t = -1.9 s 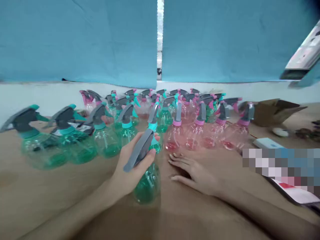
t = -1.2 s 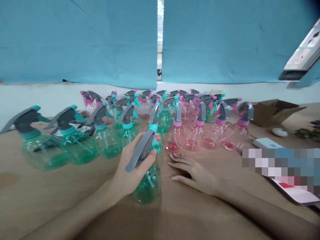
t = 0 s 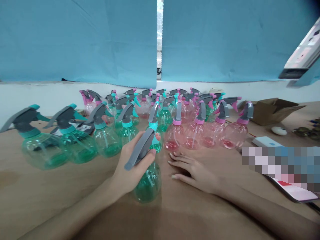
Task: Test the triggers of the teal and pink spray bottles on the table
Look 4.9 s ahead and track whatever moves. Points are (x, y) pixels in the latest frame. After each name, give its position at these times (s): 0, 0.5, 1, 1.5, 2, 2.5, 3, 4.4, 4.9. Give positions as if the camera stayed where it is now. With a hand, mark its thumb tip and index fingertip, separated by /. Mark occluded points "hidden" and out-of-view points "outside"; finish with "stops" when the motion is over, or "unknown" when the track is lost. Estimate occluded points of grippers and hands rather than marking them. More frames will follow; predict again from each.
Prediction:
left hand: (155, 150)/(158, 142) (155, 149)/(158, 143) (156, 149)/(158, 140) (156, 148)/(158, 139) (156, 149)/(158, 140) (153, 151)/(154, 152) (154, 150)/(158, 142) (155, 149)/(158, 139) (155, 150)/(157, 139)

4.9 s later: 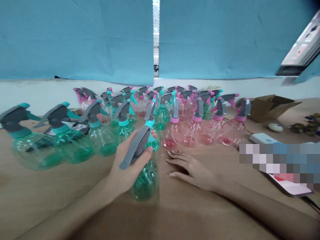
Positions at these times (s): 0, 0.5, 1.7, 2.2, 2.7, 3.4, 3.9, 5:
left hand: (151, 148)/(154, 137) (150, 150)/(152, 150) (153, 147)/(155, 137) (153, 147)/(155, 137) (150, 149)/(150, 148) (152, 146)/(151, 140) (150, 147)/(151, 136) (155, 163)/(156, 156)

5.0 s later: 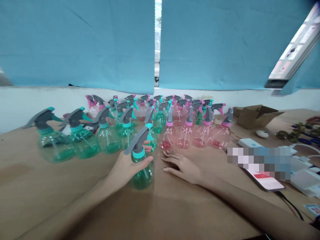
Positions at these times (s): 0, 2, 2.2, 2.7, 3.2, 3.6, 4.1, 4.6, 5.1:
teal spray bottle: (142, 163) (24, 156) (21, 147) stops
teal spray bottle: (53, 139) (46, 153) (40, 158) (30, 209) (116, 174) (132, 159) (133, 155) (134, 155) (131, 157)
left hand: (151, 156)/(152, 152) (7, 148)/(8, 141) outside (49, 182)/(49, 153) (127, 154)/(134, 142) (140, 143)/(145, 134) (141, 142)/(146, 131) (141, 142)/(147, 132) (138, 146)/(141, 146)
right hand: (166, 172)/(162, 159) (34, 160)/(57, 137) (23, 166)/(51, 144) (25, 227)/(60, 182) (113, 199)/(127, 164) (154, 189)/(150, 161) stops

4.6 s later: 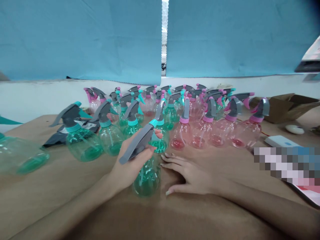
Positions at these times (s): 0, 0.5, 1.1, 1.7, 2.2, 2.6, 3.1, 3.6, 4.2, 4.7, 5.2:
left hand: (153, 146)/(159, 131) (149, 150)/(152, 150) (156, 143)/(161, 135) (163, 149)/(164, 129) unknown

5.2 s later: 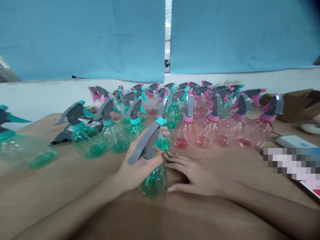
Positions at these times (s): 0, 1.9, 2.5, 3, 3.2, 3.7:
left hand: (160, 153)/(167, 131) (157, 157)/(166, 137) (163, 154)/(171, 137) (166, 152)/(173, 127) stops

